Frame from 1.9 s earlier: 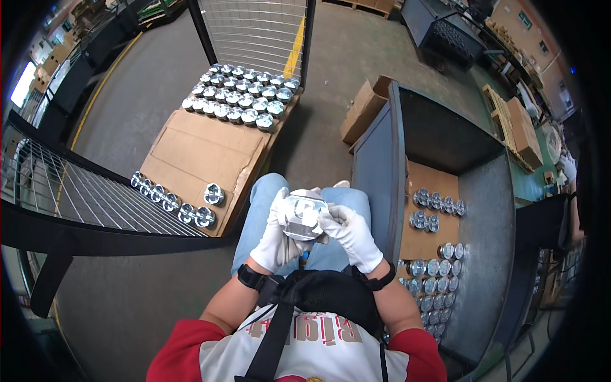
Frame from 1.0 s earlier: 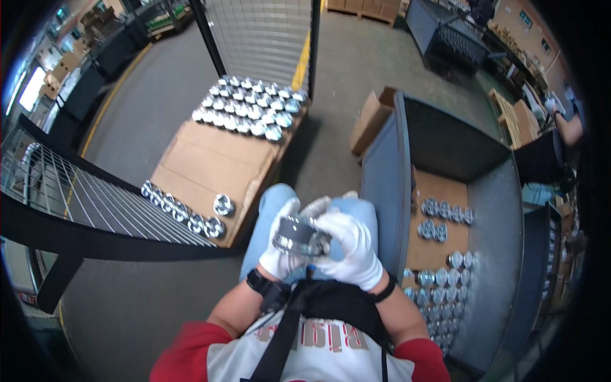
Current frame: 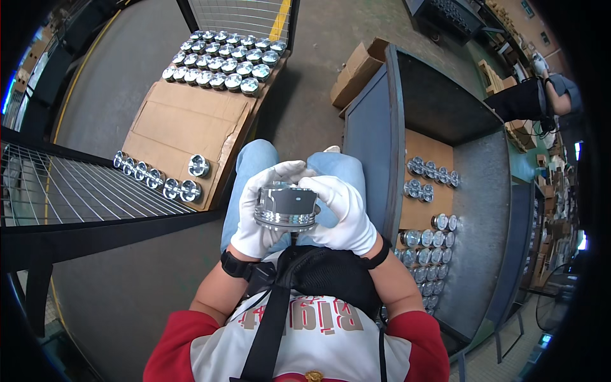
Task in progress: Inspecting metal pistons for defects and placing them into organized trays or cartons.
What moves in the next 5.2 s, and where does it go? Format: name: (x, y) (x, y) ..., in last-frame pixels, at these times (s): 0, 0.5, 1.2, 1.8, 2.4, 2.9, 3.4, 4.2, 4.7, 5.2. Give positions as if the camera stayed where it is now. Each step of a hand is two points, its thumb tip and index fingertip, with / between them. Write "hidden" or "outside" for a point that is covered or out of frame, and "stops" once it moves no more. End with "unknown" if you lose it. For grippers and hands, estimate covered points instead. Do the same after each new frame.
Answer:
left hand: (264, 169)/(299, 165) (280, 176)/(313, 173) (270, 174)/(304, 170) (272, 176)/(305, 173) (274, 182)/(303, 177) (273, 182)/(306, 176) (271, 183)/(289, 167) (282, 170)/(314, 171) (268, 170)/(299, 164) (270, 173)/(304, 168)
right hand: (302, 226)/(304, 185) (302, 234)/(308, 192) (302, 232)/(305, 190) (299, 232)/(305, 188) (295, 241)/(305, 190) (293, 239)/(302, 195) (303, 224)/(307, 179) (304, 229)/(307, 198) (297, 228)/(306, 176) (298, 233)/(304, 181)

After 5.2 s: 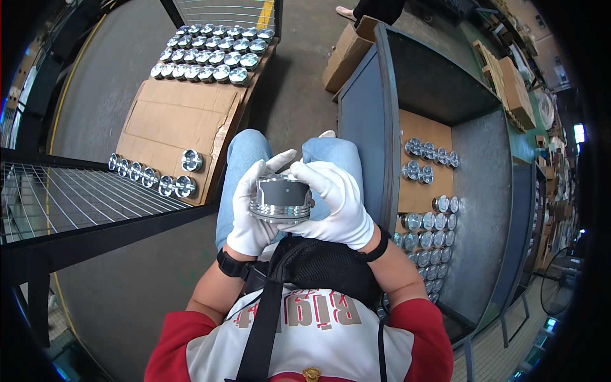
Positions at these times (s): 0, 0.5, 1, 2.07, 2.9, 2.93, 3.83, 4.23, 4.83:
shiny metal piston: (282, 199) (286, 194) (293, 197) (261, 188) (250, 178) (244, 177) (468, 127) (435, 203) (398, 174)
left hand: (259, 162)/(295, 155) (257, 166)/(268, 145) (231, 171)/(248, 141) (246, 149)/(286, 143) (234, 148)/(274, 148) (232, 149)/(273, 148) (295, 226)/(305, 216) (273, 197)/(277, 197) (261, 196)/(262, 199)
right hand: (291, 223)/(293, 169) (299, 208)/(293, 177) (295, 216)/(308, 186) (290, 232)/(313, 178) (286, 209)/(296, 175) (285, 209)/(293, 180) (456, 152)/(452, 138) (418, 204)/(418, 205) (382, 170)/(385, 172)

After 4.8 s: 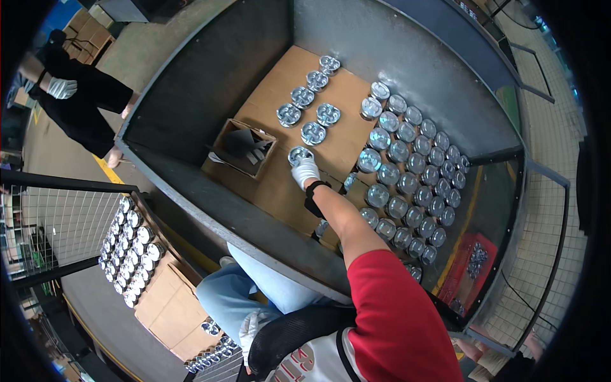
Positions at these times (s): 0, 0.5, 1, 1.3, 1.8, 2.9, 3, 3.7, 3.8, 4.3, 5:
shiny metal piston: (369, 160) (366, 161) (360, 166) (328, 169) outside outside stops
left hand: (254, 317)/(258, 313) (260, 314)/(264, 310) (253, 312)/(257, 307) (254, 313)/(257, 307) (201, 344)/(209, 326) (214, 350)/(228, 331) (213, 351)/(226, 332) (216, 354)/(225, 340) (215, 355)/(224, 342) (213, 361)/(216, 344) (207, 368)/(207, 345)
right hand: (292, 163)/(295, 158) (365, 161)/(377, 158) (353, 159)/(364, 158) (343, 162)/(339, 149) (217, 342)/(193, 315) (244, 356)/(231, 360) (244, 355)/(231, 361) (246, 350)/(227, 359) (245, 347)/(227, 358) (242, 340)/(220, 348) (259, 359)/(233, 360)

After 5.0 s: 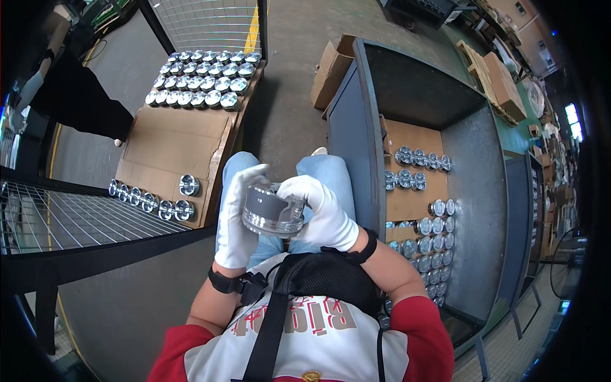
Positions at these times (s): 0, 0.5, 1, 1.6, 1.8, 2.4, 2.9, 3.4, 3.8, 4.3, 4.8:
shiny metal piston: (273, 210) (271, 209) (270, 209) (270, 205) (271, 202) (296, 189) (259, 210) (268, 202) (265, 200) (347, 169) (400, 207)
left hand: (235, 178)/(263, 168) (243, 182)/(274, 172) (240, 182)/(275, 180) (238, 188)/(255, 171) (227, 191)/(240, 166) (281, 208)/(269, 166) (244, 225)/(254, 167) (254, 227)/(254, 165) (254, 222)/(251, 164) (272, 228)/(279, 167) (248, 205)/(255, 193)
right hand: (281, 226)/(285, 197) (278, 225)/(277, 181) (274, 236)/(274, 186) (286, 218)/(279, 180) (287, 216)/(290, 189) (293, 216)/(309, 171) (271, 241)/(284, 169) (273, 234)/(280, 174) (272, 234)/(286, 166) (346, 190)/(360, 138) (397, 205)/(404, 208)

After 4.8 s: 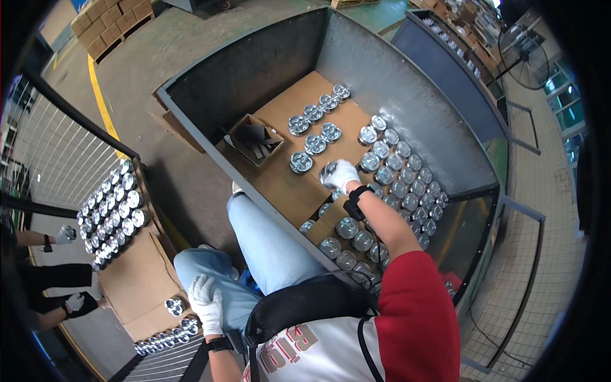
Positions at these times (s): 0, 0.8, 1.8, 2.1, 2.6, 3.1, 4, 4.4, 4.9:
shiny metal piston: (330, 247) (330, 247) (222, 251) (195, 324) (198, 304) (199, 292) (205, 309) (206, 307) (202, 304)
left hand: (217, 292)/(212, 280) (211, 290)/(211, 282) (191, 262)/(209, 241) (168, 292)/(183, 275) (176, 299)/(181, 291) (169, 305)/(181, 284) (171, 305)/(193, 278) (168, 315)/(186, 282) (170, 309)/(191, 280)
right hand: (326, 176)/(336, 170) (330, 231)/(326, 221) (253, 224)/(219, 219) (212, 302)/(180, 310) (208, 287)/(207, 282) (209, 278)/(204, 284) (217, 292)/(197, 297) (214, 289)/(198, 295) (214, 287)/(197, 291)

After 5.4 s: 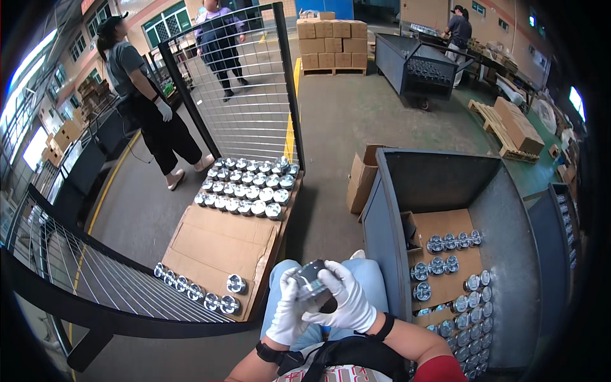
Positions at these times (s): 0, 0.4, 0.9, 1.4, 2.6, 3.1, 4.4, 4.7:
shiny metal piston: (311, 284) (347, 265) (466, 249) (387, 278) (384, 276) hidden hidden hidden
shiny metal piston: hidden hidden (415, 334) (415, 334) (409, 331) (448, 257) (310, 287) (314, 291)
left hand: (289, 279)/(305, 267) (326, 295)/(324, 260) (289, 298)/(289, 290) (279, 297)/(280, 295) (283, 298)/(284, 295) (319, 284)/(324, 281) (300, 283)/(326, 281) (291, 282)/(314, 278)
right hand: (312, 306)/(324, 271) (330, 292)/(362, 245) (460, 256)/(479, 241) (382, 278)/(393, 277) (398, 332)/(413, 333) (465, 252)/(446, 236) (326, 288)/(325, 289) (324, 291)/(321, 288)

